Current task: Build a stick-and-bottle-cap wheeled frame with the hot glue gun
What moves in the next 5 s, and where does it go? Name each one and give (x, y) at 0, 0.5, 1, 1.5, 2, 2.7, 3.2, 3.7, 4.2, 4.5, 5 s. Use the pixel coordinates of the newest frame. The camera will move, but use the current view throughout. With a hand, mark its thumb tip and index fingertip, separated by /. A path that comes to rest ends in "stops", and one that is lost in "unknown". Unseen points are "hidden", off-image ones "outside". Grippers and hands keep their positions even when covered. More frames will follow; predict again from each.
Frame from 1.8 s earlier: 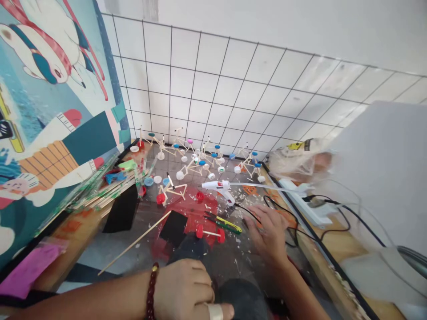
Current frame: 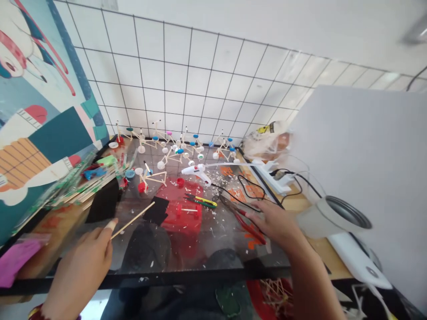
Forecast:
wooden stick: (130, 222) (128, 236) (120, 232) (170, 240) (173, 260) (189, 249) (192, 250) (195, 261) (176, 244) (168, 242) (165, 229)
red-handled pliers: (243, 220) (239, 216) (244, 227) (220, 264) (212, 272) (214, 291) (213, 304) (216, 307) (199, 271) (191, 268) (181, 255)
left hand: (105, 238)/(114, 229) (101, 253)/(115, 230) (99, 258)/(110, 240) (166, 258)/(176, 249) (175, 266)/(185, 257) (182, 276)/(191, 271) (186, 279)/(193, 297) (192, 281)/(204, 269) (179, 253)/(171, 283) (170, 251)/(163, 282) (166, 234)/(171, 256)
right hand: (246, 213)/(245, 205) (246, 231)/(250, 235) (251, 232)/(260, 251) (259, 312)/(214, 267) outside/(209, 285) outside/(204, 300) outside outside/(216, 291) (218, 286)/(208, 270) (208, 281)/(197, 264) (195, 265)/(191, 252)

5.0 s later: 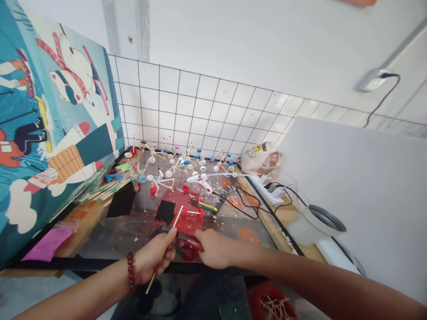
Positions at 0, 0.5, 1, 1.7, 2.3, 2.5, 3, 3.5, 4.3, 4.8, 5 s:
wooden stick: (175, 222) (174, 223) (154, 220) (184, 235) (187, 225) (191, 236) (193, 242) (192, 241) (190, 242) (192, 264) (189, 254)
red-handled pliers: (189, 241) (188, 239) (190, 237) (208, 219) (207, 223) (209, 220) (206, 219) (205, 223) (203, 225) (195, 250) (190, 264)
left hand: (178, 223)/(179, 247) (183, 218)/(182, 245) (172, 215)/(168, 214) (178, 208)/(182, 203) (190, 216)/(189, 205) (191, 219)/(191, 209) (192, 219)/(191, 209) (189, 219)/(189, 209) (189, 223)/(189, 213) (189, 266)/(188, 269) (199, 276)/(200, 278)
right hand: (199, 256)/(195, 247) (199, 253)/(196, 243) (205, 249)/(201, 238) (195, 239)/(206, 223) (193, 241)/(203, 228) (194, 236)/(203, 227) (191, 240)/(199, 228) (193, 243)/(199, 232) (189, 246)/(198, 233) (208, 266)/(201, 251) (207, 271)/(195, 257)

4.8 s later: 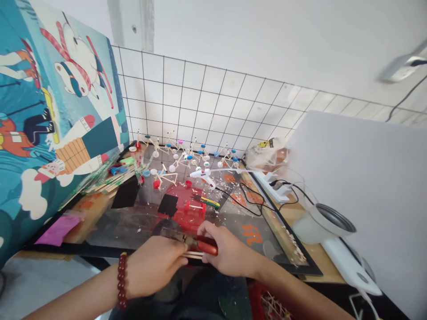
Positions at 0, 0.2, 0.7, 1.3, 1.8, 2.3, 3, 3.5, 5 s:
wooden stick: (192, 255) (189, 246) (184, 226) (177, 219) (186, 225) (191, 239) (188, 243) hidden (174, 234)
red-handled pliers: (196, 243) (190, 255) (221, 222) (220, 225) (214, 225) (223, 230) (223, 248) (215, 249) (206, 243)
left hand: (189, 257)/(188, 260) (199, 268)/(200, 269) (191, 237)/(194, 244) (185, 221)/(192, 217) (193, 225)/(198, 218) (197, 249)/(207, 244) (192, 256)/(206, 250) unknown
right hand: (208, 258)/(201, 243) (208, 263)/(196, 249) (219, 239)/(222, 233) (207, 258)/(220, 249) (193, 247)/(209, 250) (223, 236)/(219, 236) (229, 254)/(223, 265) (220, 284)/outside (216, 272)/(211, 286)

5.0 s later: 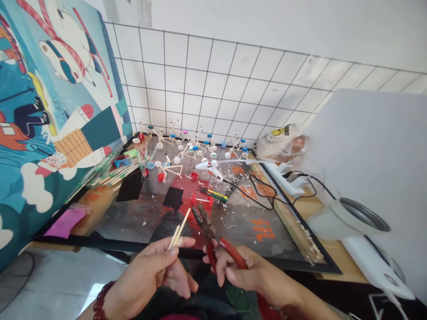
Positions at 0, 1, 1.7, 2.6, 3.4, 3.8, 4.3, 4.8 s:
wooden stick: (179, 231) (190, 240) (196, 232) (220, 204) (217, 200) (212, 205) (205, 212) (199, 219)
red-handled pliers: (213, 242) (215, 254) (218, 248) (238, 206) (230, 198) (223, 196) (216, 199) (224, 188)
left hand: (179, 245)/(192, 244) (191, 251)/(201, 257) (203, 236)/(206, 251) (225, 196)/(224, 209) (223, 197)/(216, 209) (234, 204)/(223, 209) (220, 189)/(216, 212) (215, 181)/(215, 201)
right hand: (226, 276)/(220, 288) (222, 294)/(221, 299) (223, 275)/(222, 259) (244, 222)/(240, 218) (232, 216)/(228, 209) (231, 207)/(229, 202) (229, 212)/(223, 204) (229, 199)/(228, 197)

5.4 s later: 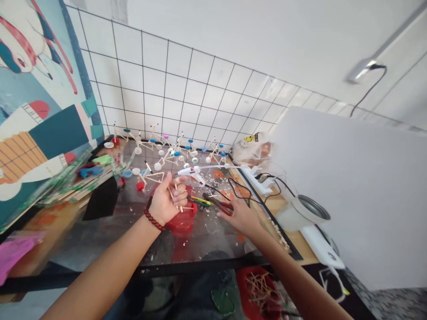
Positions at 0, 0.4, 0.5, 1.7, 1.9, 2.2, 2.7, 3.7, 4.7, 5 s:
wooden stick: (175, 197) (182, 200) (185, 205) (200, 192) (200, 191) (200, 191) (200, 191) (199, 226) stops
red-handled pliers: (219, 204) (241, 214) stops
stick axle with two red bottle caps: (187, 208) (187, 208) hidden hidden hidden hidden hidden (187, 205) (169, 206) (175, 206)
left hand: (172, 172)/(186, 180) (176, 173)/(191, 181) (178, 175)/(192, 183) (206, 200)/(207, 204) (205, 199)/(206, 204) (205, 198)/(207, 204) (205, 199)/(207, 204) (172, 205)/(176, 197) (169, 196)/(172, 193) (172, 196)/(173, 193)
right hand: (219, 212)/(230, 207) (205, 195)/(201, 198) (187, 194)/(185, 196) (201, 187)/(201, 185) (202, 186)/(203, 185) (201, 187)/(203, 185) (202, 187)/(205, 186) (202, 216)/(204, 212) (205, 202)/(205, 204) (198, 202)/(200, 200)

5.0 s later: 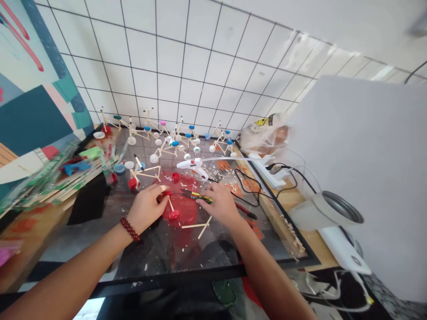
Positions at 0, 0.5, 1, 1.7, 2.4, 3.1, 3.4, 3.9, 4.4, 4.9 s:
yellow-green utility knife: (202, 197) (205, 191) (201, 184) (201, 184) (201, 184) hidden hidden hidden hidden hidden
white hot glue gun: (193, 166) (193, 166) (193, 166) (197, 159) (210, 182) (192, 189) stops
left hand: (167, 195)/(169, 190) (167, 194)/(169, 185) (170, 198)/(168, 180) (140, 215)/(153, 198) (169, 213)/(155, 173) stops
right hand: (199, 199)/(200, 197) (209, 185)/(212, 191) (209, 184)/(210, 182) (198, 164)/(198, 166) (213, 188)/(210, 180) (196, 194)/(194, 189) stops

